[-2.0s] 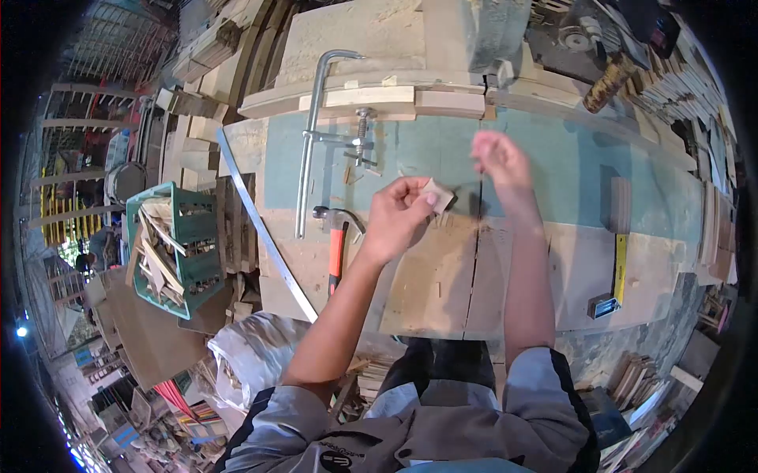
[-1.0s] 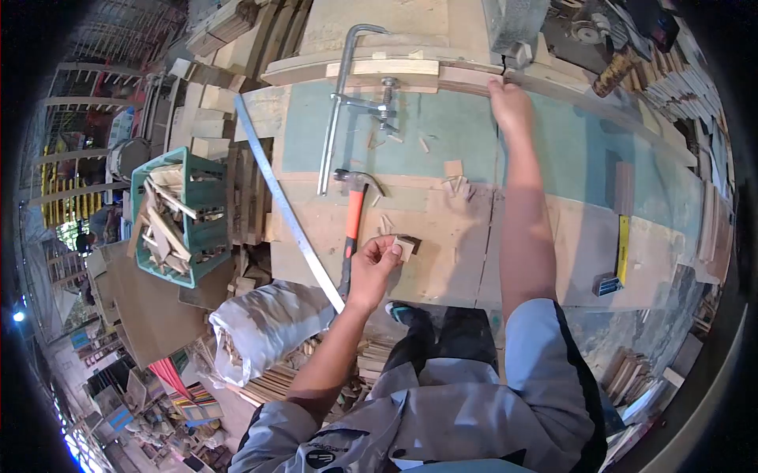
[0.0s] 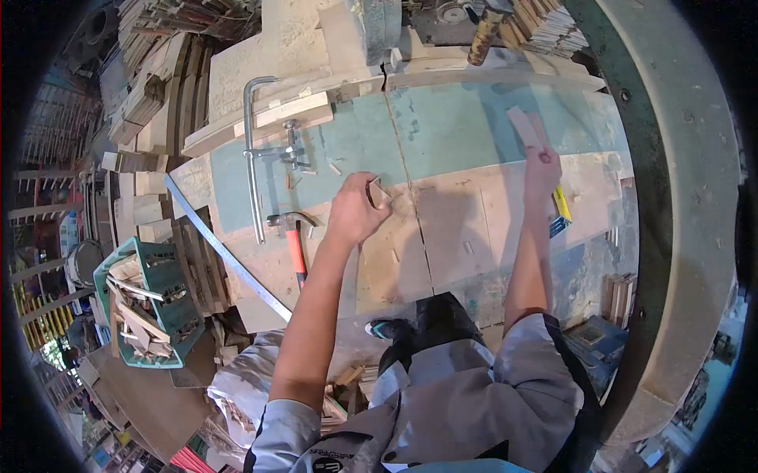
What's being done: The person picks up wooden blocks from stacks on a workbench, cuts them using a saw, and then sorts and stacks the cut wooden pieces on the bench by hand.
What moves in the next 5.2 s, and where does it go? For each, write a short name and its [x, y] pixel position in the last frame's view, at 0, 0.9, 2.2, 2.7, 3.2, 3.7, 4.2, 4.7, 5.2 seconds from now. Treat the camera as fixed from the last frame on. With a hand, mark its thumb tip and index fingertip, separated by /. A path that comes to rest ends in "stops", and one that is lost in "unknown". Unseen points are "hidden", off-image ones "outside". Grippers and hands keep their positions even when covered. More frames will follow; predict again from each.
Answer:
bundle of short wooden blocks: [525, 128] [518, 138] [518, 138] [516, 138] [563, 126] [625, 172] [626, 139] [626, 139] [665, 166]
left hand: [384, 201]/[369, 184] [232, 420]/[231, 419] [565, 322]/[556, 316] [562, 170]/[526, 151] [605, 141]/[577, 111] [634, 186]/[632, 150] [641, 151]/[635, 123] [641, 152]/[632, 123] [686, 167]/[673, 153]
right hand: [529, 147]/[540, 147] [404, 329]/[401, 321] unknown

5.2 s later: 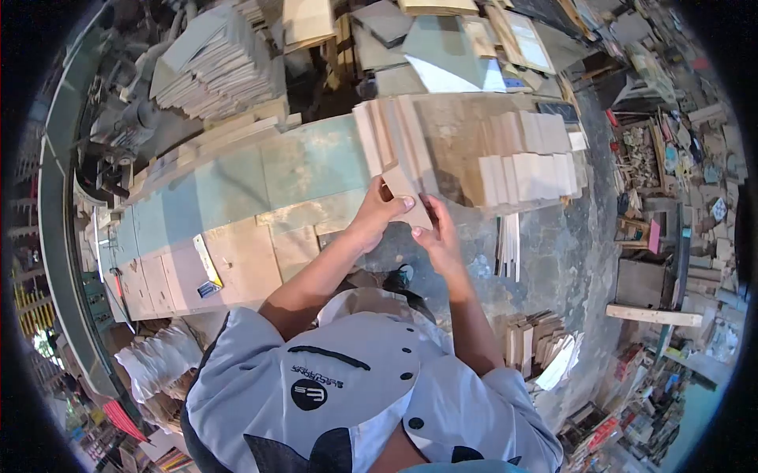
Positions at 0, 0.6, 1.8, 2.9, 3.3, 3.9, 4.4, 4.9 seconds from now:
bundle of short wooden blocks: [405, 197] [611, 167] [613, 101] [578, 71] [579, 69] hidden hidden hidden
short flat wooden block: hidden hidden hidden [522, 123] [519, 127] [533, 157] [546, 168] hidden
short wooden slat: hidden hidden hidden hidden hidden [508, 129] [514, 125] [530, 112]
left hand: [409, 200]/[401, 175] [456, 179]/[460, 163] [506, 125]/[503, 136] [509, 127]/[511, 133] [505, 127]/[508, 130] [505, 108]/[497, 109] [513, 108]/[503, 107] [528, 95]/[519, 94]
right hand: [414, 226]/[421, 195] [493, 199]/[459, 192] [541, 151]/[533, 146] [518, 141]/[532, 128] [515, 139]/[529, 129] [528, 170]/[536, 166] [543, 181]/[554, 174] [526, 136]/[537, 128]

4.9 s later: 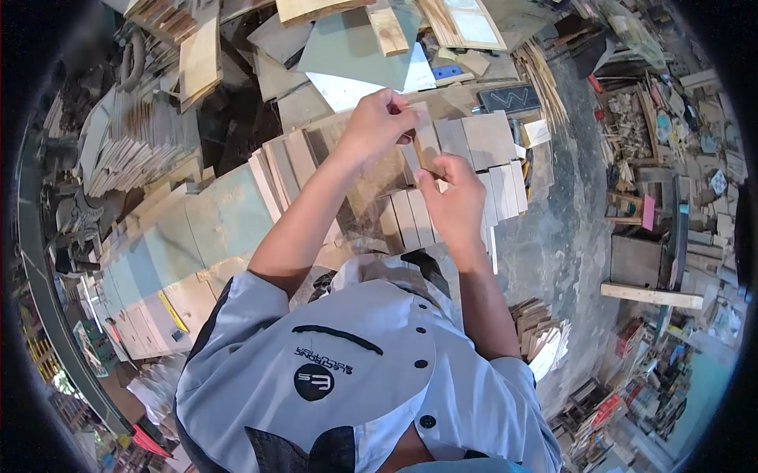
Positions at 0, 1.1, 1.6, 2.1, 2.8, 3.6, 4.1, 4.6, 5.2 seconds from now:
short wooden slat: [425, 137] [448, 161] [457, 182] [448, 204] [467, 212] [463, 223] [466, 226] [466, 224] [476, 233]
left hand: [418, 115]/[409, 112] [448, 145]/[455, 116] [457, 168]/[460, 138] [448, 181]/[445, 139] [470, 204]/[483, 167] [469, 213]/[481, 175] [470, 214]/[476, 172] [467, 220]/[476, 185] [416, 160]/[404, 140]
right hand: [421, 174]/[438, 158] [433, 205]/[448, 190] [446, 207]/[465, 196] [445, 221]/[447, 221] [464, 245]/[470, 232] [462, 247]/[466, 234] [466, 249]/[483, 225] [458, 253]/[466, 243] [471, 254]/[475, 251]

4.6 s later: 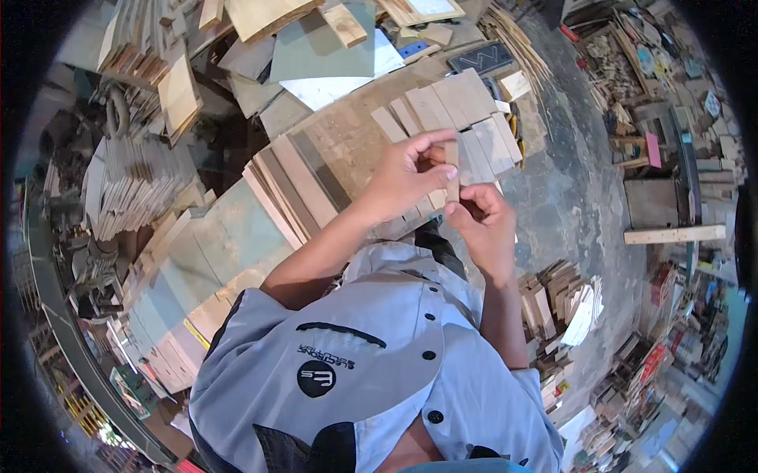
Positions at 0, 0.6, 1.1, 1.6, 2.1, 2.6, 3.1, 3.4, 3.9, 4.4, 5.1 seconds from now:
short wooden slat: [451, 175] [468, 187] [446, 163] [450, 160] [458, 154] [459, 156] [445, 146] [453, 146] [468, 163] [463, 157] [414, 169]
short pale wooden block: hidden [398, 130] [396, 125] [390, 141] [407, 121] [411, 123] [433, 155] [403, 139] [397, 127] stops
left hand: [450, 170]/[451, 135] [396, 133]/[382, 118] [399, 136]/[391, 129] [389, 139]/[383, 140] [407, 117]/[391, 113] [405, 118]/[396, 111] [437, 152]/[433, 143] [403, 143]/[406, 142] [390, 126]/[384, 124] [385, 117]/[375, 106] [404, 148]/[400, 148]
right hand: [450, 206]/[457, 196] [468, 208]/[472, 205] [448, 191]/[458, 184] [448, 171]/[463, 154] [456, 175]/[469, 158] [458, 173]/[470, 159] [441, 166]/[452, 159] [451, 160]/[455, 156] [468, 172]/[471, 170] [464, 168]/[466, 165] [412, 184]/[421, 162]

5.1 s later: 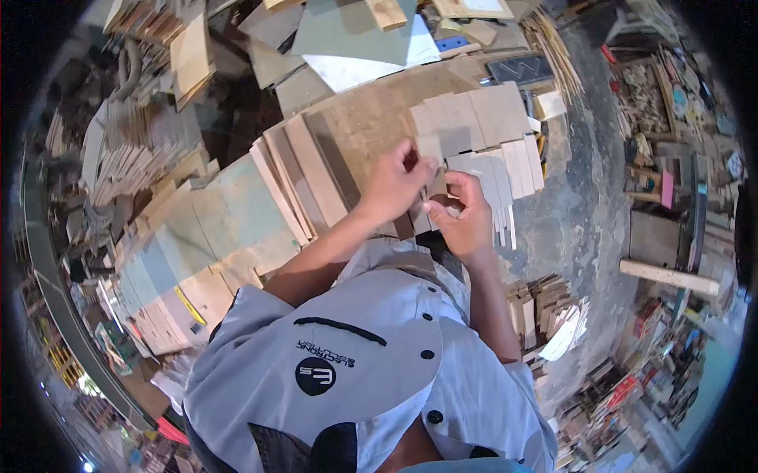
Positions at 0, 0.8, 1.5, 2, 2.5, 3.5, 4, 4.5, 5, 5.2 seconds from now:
bundle of long wooden strips: [280, 189] [280, 189] [280, 190] [279, 194] [286, 195] [265, 306] [272, 377] [218, 392] [198, 388] [182, 377]
left hand: [429, 161]/[424, 158] [396, 137]/[387, 120] [275, 190]/[273, 193] [270, 177]/[270, 183] [293, 180]/[281, 187] [229, 290]/[239, 268] [206, 360]/[195, 339] [168, 370]/[167, 358] [159, 379]/[159, 361] [209, 408]/[187, 398]
right hand: [431, 203]/[444, 180] [462, 212]/[473, 195] [313, 224]/[312, 197] [307, 207]/[302, 168] [317, 201]/[318, 169] [302, 331]/[298, 301] [304, 394]/[294, 367] [238, 405]/[232, 389] [219, 398]/[213, 385] [196, 386]/[196, 373]

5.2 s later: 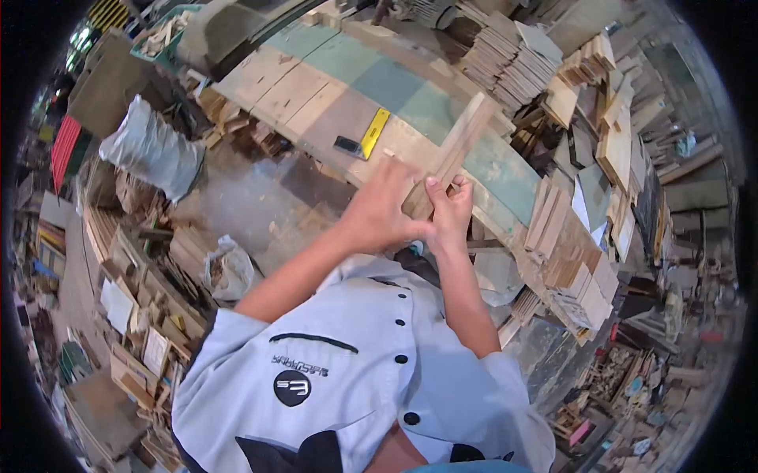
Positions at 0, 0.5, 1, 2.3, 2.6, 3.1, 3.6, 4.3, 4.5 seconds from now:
bundle of long wooden strips: [449, 155] [416, 216] [431, 228] [366, 205] [360, 159] [374, 78] [372, 65] [342, 55] [332, 52]
left hand: [426, 209]/[414, 161] [406, 194]/[407, 151] [428, 192]/[421, 152] [375, 160]/[365, 129] [361, 131]/[349, 114] [338, 110]/[327, 106] [269, 222]/[265, 227] [243, 262]/[244, 265] [223, 235]/[226, 240]
right hand: [429, 176]/[446, 175] [433, 228]/[451, 203] [427, 239]/[444, 223] [368, 218]/[391, 198] [370, 197]/[387, 159] [381, 94]/[382, 78] [368, 67]/[369, 52] [292, 159]/[300, 141] [290, 156]/[301, 141]

